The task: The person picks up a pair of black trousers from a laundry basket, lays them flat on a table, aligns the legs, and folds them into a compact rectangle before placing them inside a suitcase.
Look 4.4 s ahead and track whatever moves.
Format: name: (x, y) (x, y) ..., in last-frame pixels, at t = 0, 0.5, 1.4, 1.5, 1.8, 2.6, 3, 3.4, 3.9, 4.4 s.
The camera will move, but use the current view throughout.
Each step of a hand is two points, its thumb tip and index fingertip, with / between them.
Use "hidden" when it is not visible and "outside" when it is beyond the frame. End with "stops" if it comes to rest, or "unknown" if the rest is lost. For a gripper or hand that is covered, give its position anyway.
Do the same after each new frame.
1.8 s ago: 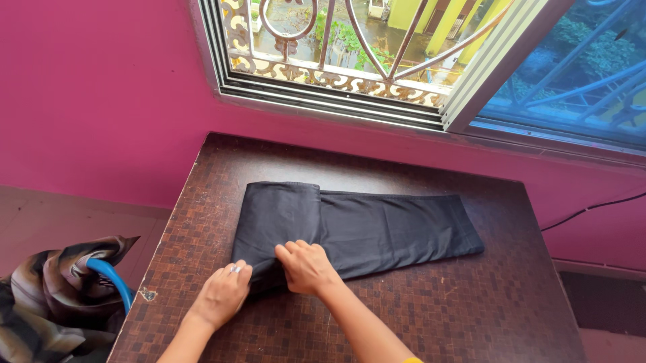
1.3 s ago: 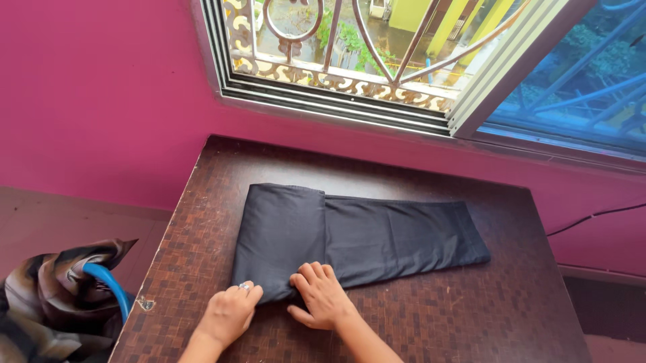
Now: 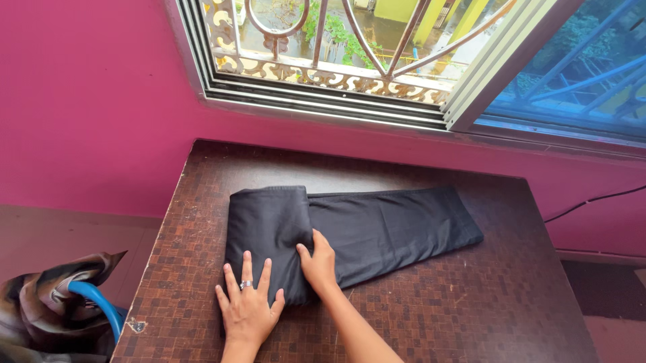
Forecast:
black trousers: (328, 237) (328, 238) (323, 259) (333, 263) (336, 257) stops
left hand: (280, 293)/(268, 258) (281, 287)/(246, 256) (288, 267)/(259, 251) (294, 257)/(274, 250) (301, 260)/(281, 239) (321, 274)/(302, 237) (319, 269)/(301, 235) (319, 267)/(301, 232) (317, 271)/(305, 245) (316, 316)/(320, 298)
right hand: (300, 243)/(309, 226) (286, 267)/(307, 232) (283, 246)/(273, 253) (307, 232)/(279, 246) (321, 225)/(310, 232) (306, 245)/(305, 219) (326, 269)/(326, 240) (325, 267)/(326, 236) (347, 273)/(335, 262) (369, 339)/(336, 279)

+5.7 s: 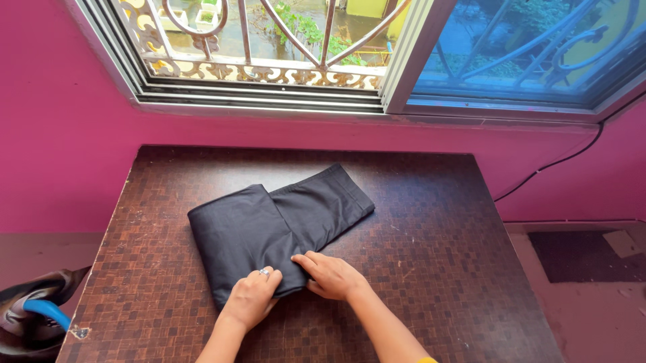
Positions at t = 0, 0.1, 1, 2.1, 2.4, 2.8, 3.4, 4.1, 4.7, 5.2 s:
black trousers: (275, 230) (276, 231) (269, 228) (267, 229) (267, 225) (267, 233) (291, 227) (303, 250) (300, 263) (302, 262)
left hand: (275, 296)/(276, 275) (277, 297)/(278, 278) (293, 284)/(288, 253) (266, 282)/(280, 263) (263, 303)/(252, 272) (228, 263)/(204, 264) (300, 229)/(290, 224) (299, 277)/(292, 272) (287, 262)/(282, 232) (290, 258)/(286, 225)
right hand: (311, 282)/(295, 255) (307, 279)/(296, 254) (304, 275)/(300, 256) (294, 260)/(299, 230) (267, 260)/(273, 227) (268, 257)/(283, 231) (325, 230)/(303, 241) (330, 238)/(340, 222) (297, 251)/(314, 225) (294, 252)/(311, 222)

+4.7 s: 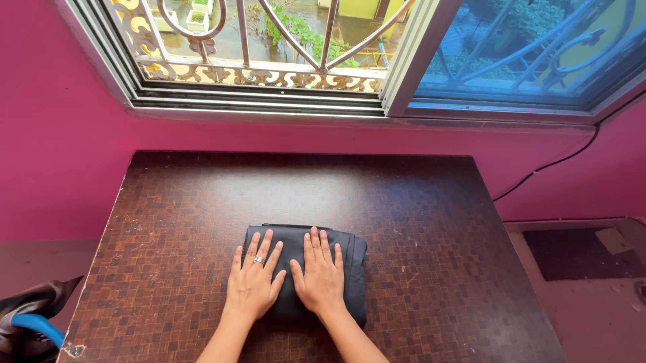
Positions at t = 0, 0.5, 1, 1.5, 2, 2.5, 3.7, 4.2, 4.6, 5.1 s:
black trousers: (298, 272) (299, 264) (303, 254) (299, 257) (303, 254) (303, 256) (310, 274) (331, 283) (412, 343) outside
left hand: (284, 271)/(279, 240) (287, 267)/(282, 233) (288, 261)/(279, 222) (305, 286)/(294, 243) (305, 290)/(292, 243) (282, 298)/(266, 254) (286, 248)/(269, 237) (306, 252)/(290, 243) (383, 295)/(363, 286) outside
right hand: (294, 260)/(311, 233) (291, 260)/(307, 229) (314, 254)/(328, 221) (312, 253)/(330, 215) (312, 277)/(327, 239) (313, 276)/(327, 238) (329, 283)/(338, 300) (350, 298)/(372, 307) (403, 359)/outside outside

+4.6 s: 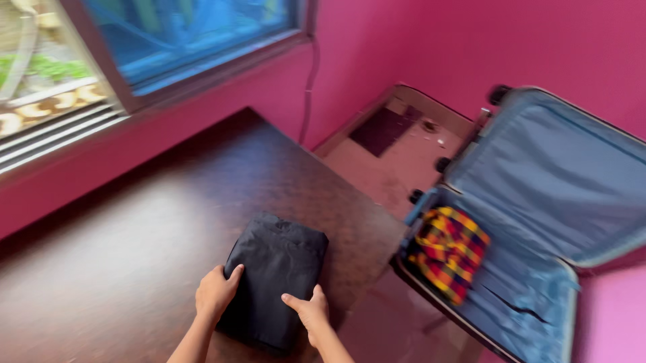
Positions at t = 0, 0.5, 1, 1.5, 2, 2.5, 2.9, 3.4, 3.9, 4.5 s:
black trousers: (273, 280) (401, 266) (469, 267) (499, 276) (493, 284) (493, 279) (490, 280) (484, 278) stops
left hand: (241, 265)/(226, 271) (378, 244)/(361, 255) (442, 257)/(423, 249) (471, 277)/(460, 265) (469, 281)/(459, 270) (480, 288)/(473, 257) (475, 302)/(480, 269) (477, 297)/(478, 268) (463, 251)/(460, 245) (435, 199)/(430, 195)
right hand: (282, 296)/(317, 283) (415, 288)/(446, 277) (490, 293)/(506, 277) (513, 300)/(537, 289) (507, 304)/(535, 299) (484, 298)/(506, 275) (479, 300)/(498, 278) (480, 297)/(496, 278) (492, 256)/(508, 250) (449, 204)/(447, 199)

